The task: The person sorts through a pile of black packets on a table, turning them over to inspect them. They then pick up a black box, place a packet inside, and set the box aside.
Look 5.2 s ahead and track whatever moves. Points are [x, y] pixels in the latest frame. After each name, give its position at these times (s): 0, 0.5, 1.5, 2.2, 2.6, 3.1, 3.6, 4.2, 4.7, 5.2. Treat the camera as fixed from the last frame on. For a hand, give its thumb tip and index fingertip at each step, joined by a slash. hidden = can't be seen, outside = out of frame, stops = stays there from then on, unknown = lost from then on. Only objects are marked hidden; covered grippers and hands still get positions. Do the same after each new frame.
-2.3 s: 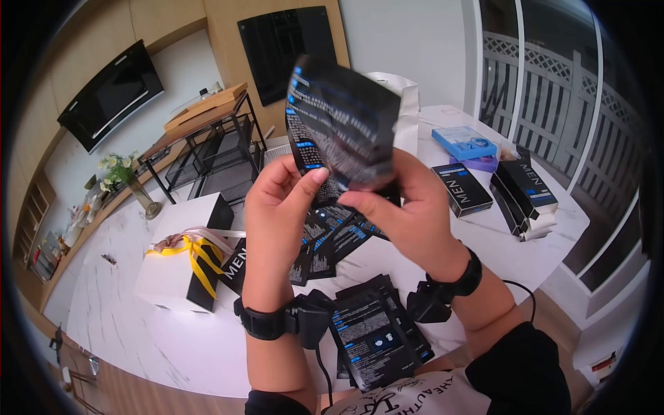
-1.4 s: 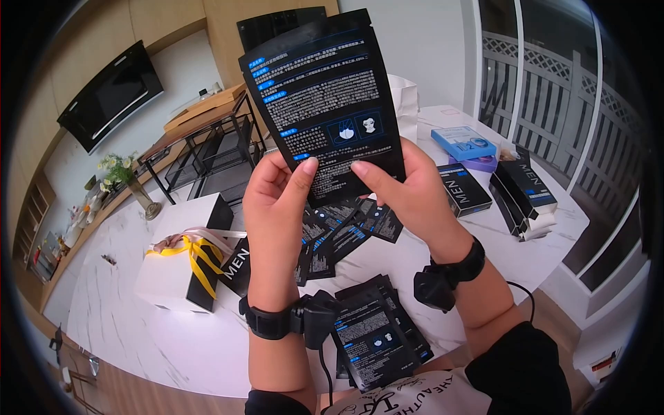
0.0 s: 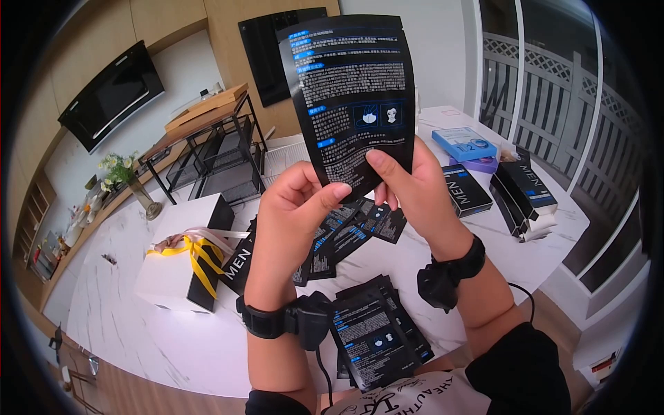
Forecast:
black MEN packet: [351, 109] [333, 231] [354, 199] [348, 200] [349, 192] [350, 183] [356, 183] [354, 180] [348, 162] [347, 160]
left hand: [339, 181]/[333, 180] [283, 160]/[328, 178] [335, 177]/[333, 175] [326, 169]/[328, 167] [322, 165]/[322, 162] [333, 176]/[328, 159] [339, 184]/[333, 163] [334, 174]/[327, 155] [330, 172]/[324, 157] [328, 175]/[323, 160]
right hand: [373, 152]/[372, 146] [363, 183]/[362, 168] [374, 156]/[374, 156] [362, 184]/[368, 180] [365, 161]/[365, 145] [363, 172]/[362, 152] [368, 169]/[369, 149] [370, 167]/[366, 138] [361, 174]/[359, 150] [360, 180]/[360, 152]

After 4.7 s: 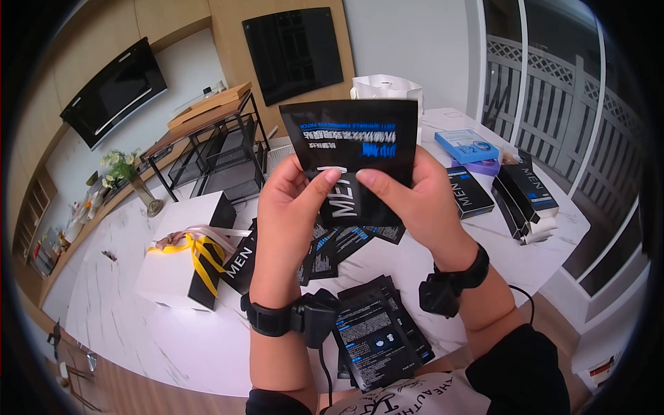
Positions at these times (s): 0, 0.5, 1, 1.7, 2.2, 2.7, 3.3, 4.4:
black MEN packet: [354, 162] [354, 160] [364, 153] [369, 133] [369, 144] [386, 155] [391, 328] [395, 317]
stack of black packets: [381, 333] [381, 333] [381, 333] [381, 333] [381, 333] [381, 333] [381, 333] [394, 323]
left hand: [337, 172]/[330, 156] [334, 175]/[329, 159] [345, 171]/[338, 156] [342, 174]/[334, 167] [337, 174]/[329, 164] [331, 172]/[310, 141] [327, 338]/[310, 313] [376, 328]/[374, 313]
right hand: [367, 173]/[365, 150] [366, 180]/[367, 152] [379, 163]/[377, 141] [383, 160]/[376, 143] [371, 177]/[364, 155] [419, 140]/[437, 89] [391, 323]/[388, 285] [407, 319]/[428, 273]

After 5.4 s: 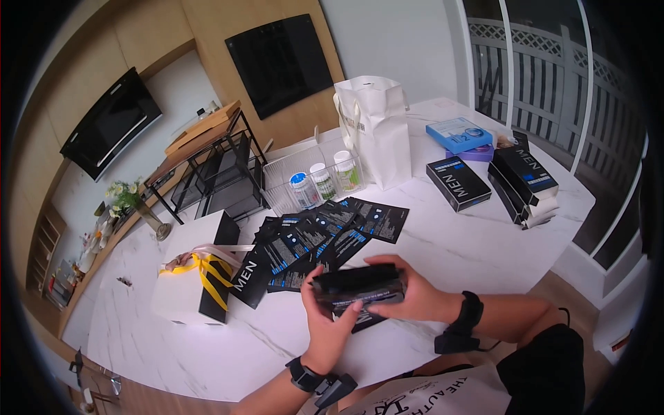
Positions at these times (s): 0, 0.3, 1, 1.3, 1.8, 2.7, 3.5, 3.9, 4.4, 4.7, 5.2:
black MEN packet: [363, 303] [355, 293] [363, 290] [359, 296] [363, 314] [354, 308] [362, 291] [348, 288] [343, 283] [358, 261] [401, 300]
stack of black packets: [360, 293] [356, 285] [366, 289] [359, 297] [368, 315] [358, 313] [363, 294] [348, 292] [344, 291] [349, 302] [339, 293]
black MEN packet: hidden hidden hidden hidden hidden hidden hidden hidden hidden [355, 306] [343, 291]
left hand: [361, 301]/[321, 267] [367, 309]/[329, 276] [359, 307]/[345, 276] [344, 302]/[371, 294] [347, 309]/[394, 306] [327, 291]/[386, 288] [350, 291]/[367, 288] [335, 286]/[356, 285] [334, 285]/[351, 281] [330, 283]/[355, 279] [318, 282]/[340, 273]
right hand: [374, 310]/[368, 263] [369, 309]/[364, 278] [374, 306]/[365, 283] [367, 304]/[361, 272] [375, 300]/[379, 236] [384, 279]/[376, 256] [378, 276]/[374, 268] [375, 297]/[376, 267] [377, 293]/[367, 265] [401, 252]/[397, 243] [398, 283]/[388, 275]

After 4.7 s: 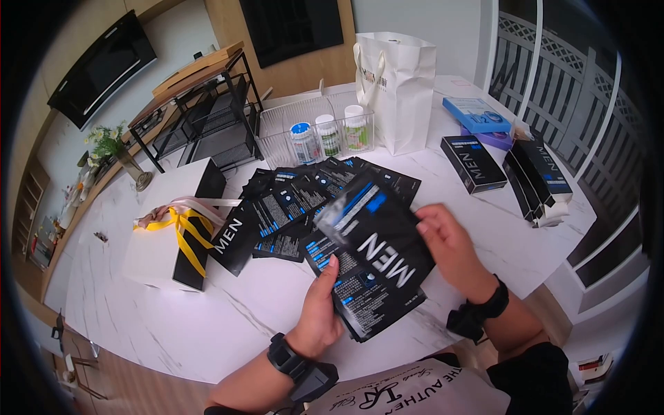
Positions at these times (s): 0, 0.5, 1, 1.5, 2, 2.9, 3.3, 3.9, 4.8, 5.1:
black MEN packet: [380, 237] [422, 288] [403, 282] [403, 282] hidden hidden hidden hidden hidden hidden
stack of black packets: [359, 284] [349, 272] [349, 270] [346, 277] [357, 285] [335, 267] [342, 270] [348, 283] [356, 284] [342, 275]
black MEN packet: [361, 287] [348, 269] [349, 267] [361, 253] [365, 251] [406, 264] [407, 274] [407, 274] hidden hidden
black MEN packet: hidden hidden hidden hidden [357, 286] [335, 265] [342, 267] [368, 254] [379, 261] [381, 259]
black MEN packet: hidden hidden hidden hidden hidden hidden hidden [336, 289] [347, 288] [334, 276]
left hand: [334, 257]/[362, 255] [320, 254]/[346, 246] [319, 254]/[343, 247] [333, 256]/[354, 252] [350, 268]/[360, 258] [315, 254]/[337, 245] [324, 258]/[343, 249] [346, 265]/[356, 257] [361, 275]/[363, 257] [342, 264]/[352, 252]
right hand: [421, 230]/[417, 219] [409, 264]/[401, 254] [389, 252]/[382, 229] [389, 252]/[396, 262] [379, 289]/[366, 262] [415, 273]/[399, 248] [408, 264]/[406, 242] [401, 250]/[409, 257] [400, 257]/[395, 235] [404, 262]/[394, 230]

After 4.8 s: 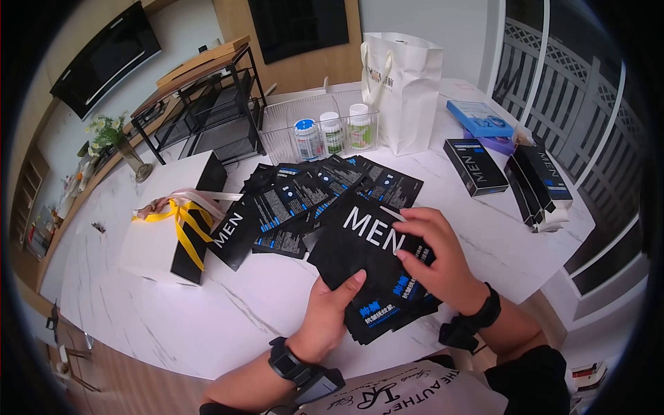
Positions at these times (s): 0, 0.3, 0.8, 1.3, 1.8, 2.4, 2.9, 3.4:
stack of black packets: [358, 282] [344, 272] [339, 264] [355, 274] [343, 276] [341, 269] [333, 263] [354, 270]
black MEN packet: [382, 259] [383, 257] [415, 285] [414, 295] hidden hidden hidden hidden
black MEN packet: [353, 284] [339, 272] [338, 260] [355, 267] [384, 253] [407, 278] [407, 287] [407, 287]
left hand: [364, 273]/[365, 255] [345, 261]/[355, 249] [324, 255]/[339, 243] [353, 265]/[359, 252] [346, 261]/[355, 253] [327, 257]/[345, 251] [310, 254]/[338, 245] [346, 259]/[356, 252]
right hand: [403, 256]/[398, 233] [406, 261]/[397, 229] [413, 280]/[405, 257] [394, 266]/[408, 272] [411, 245]/[402, 243] [411, 273]/[398, 241] [413, 275]/[404, 265] [392, 275]/[412, 273]

